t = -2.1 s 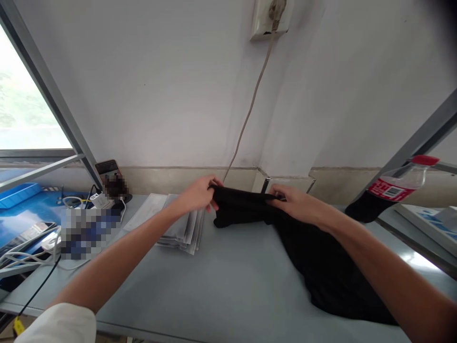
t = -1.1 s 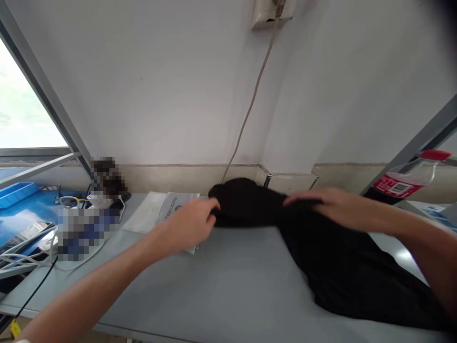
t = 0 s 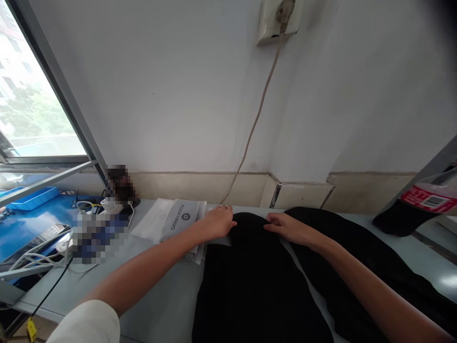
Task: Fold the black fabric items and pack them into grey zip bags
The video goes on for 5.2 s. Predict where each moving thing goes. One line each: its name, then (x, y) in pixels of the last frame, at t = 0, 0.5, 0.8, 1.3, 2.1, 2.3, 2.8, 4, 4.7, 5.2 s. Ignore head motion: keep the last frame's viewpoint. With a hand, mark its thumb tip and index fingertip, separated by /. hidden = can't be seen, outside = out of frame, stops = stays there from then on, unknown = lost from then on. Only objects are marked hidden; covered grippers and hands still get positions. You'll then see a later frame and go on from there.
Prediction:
black fabric item: (256, 286) (260, 266) (258, 274) (252, 262) (261, 258) (262, 256) (260, 254) (249, 252) stops
left hand: (236, 225)/(231, 217) (239, 221)/(238, 220) (235, 258)/(231, 250) (250, 328)/(245, 269) (230, 228)/(226, 228) (235, 231)/(227, 229) (224, 256)/(240, 239) (244, 268)/(241, 240) (245, 264)/(240, 239) (243, 263)/(239, 238)
right hand: (260, 227)/(271, 228) (286, 223)/(287, 226) (280, 260)/(287, 278) (271, 275)/(265, 262) (269, 234)/(265, 236) (270, 240)/(267, 237) (264, 231)/(264, 234) unknown

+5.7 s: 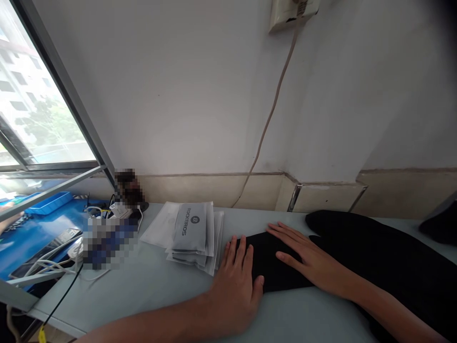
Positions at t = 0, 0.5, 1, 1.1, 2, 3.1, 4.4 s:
left hand: (263, 277)/(255, 247) (263, 279)/(262, 252) (262, 281)/(262, 256) (262, 280)/(263, 256) (261, 280)/(263, 257) (263, 282)/(263, 257) (273, 293)/(265, 259)

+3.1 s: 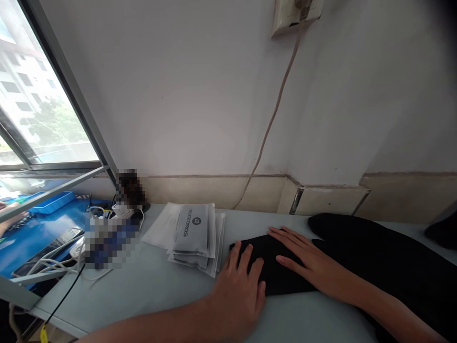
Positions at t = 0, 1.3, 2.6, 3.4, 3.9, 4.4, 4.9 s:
black fabric item: (273, 266) (274, 266) (274, 266) (274, 266) (274, 261) (284, 276) (290, 281)
left hand: (264, 284)/(264, 259) (275, 297)/(266, 262) (275, 298)/(267, 262) unknown
right hand: (278, 259)/(267, 232) (277, 259)/(267, 232) (276, 258)/(267, 232) (276, 258)/(267, 232) (277, 256)/(267, 234) (281, 243)/(299, 260) (278, 254)/(293, 260)

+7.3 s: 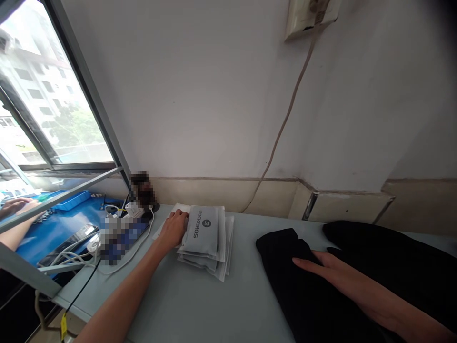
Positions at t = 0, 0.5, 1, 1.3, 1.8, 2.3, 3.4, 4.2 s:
right hand: (295, 258)/(295, 259) (296, 258)/(297, 262) (291, 256)/(296, 264) (289, 260)/(299, 268) (289, 254)/(294, 264) (288, 258)/(295, 267) (287, 254)/(297, 264) (287, 254)/(294, 263)

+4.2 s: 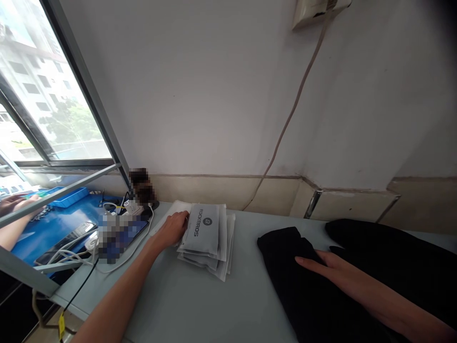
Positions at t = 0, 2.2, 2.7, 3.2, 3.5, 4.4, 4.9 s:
black fabric item: (308, 286) (332, 251) (328, 252) (324, 257) (318, 267) (310, 295) (309, 291)
frosted grey zip bag: (177, 210) (270, 297) (248, 257) (231, 246) (238, 249) (248, 247) (248, 247)
stack of packed grey zip bags: (205, 235) (205, 235) (200, 233) (191, 228) stops
left hand: (185, 221)/(187, 224) (284, 281)/(293, 280) (257, 249)/(262, 244) (240, 243)/(248, 239) (252, 252)/(260, 246) (262, 262)/(273, 242) (264, 261)/(275, 242)
right hand: (291, 254)/(298, 263) (326, 233)/(325, 229) (323, 237)/(325, 231) (314, 238)/(314, 233) (306, 240)/(301, 234) (291, 262)/(286, 253) (286, 261)/(285, 255)

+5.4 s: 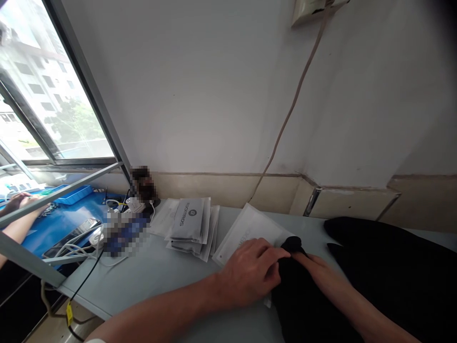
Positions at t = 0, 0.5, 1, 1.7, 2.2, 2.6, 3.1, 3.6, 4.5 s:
black fabric item: (303, 299) (299, 302) (297, 303) (300, 296) (306, 292) (304, 292) (299, 288) (296, 289) (286, 236)
frosted grey zip bag: (250, 243) (258, 249) (259, 243) (272, 242) (273, 259) (272, 259) (267, 251) (269, 256) (252, 231)
left hand: (274, 262)/(287, 255) (275, 262)/(286, 250) (279, 264)/(292, 256) (278, 255)/(280, 233) (272, 259)/(266, 247) (269, 257)/(264, 249) (267, 254)/(263, 246) (268, 256)/(260, 253) (255, 229)/(251, 226)
right hand: (280, 252)/(280, 259) (274, 258)/(280, 274) (276, 256)/(274, 265) (285, 256)/(283, 261) (285, 249)/(283, 260) (280, 252)/(274, 248) (279, 252)/(271, 237) (278, 257)/(270, 251) (292, 242)/(301, 246)

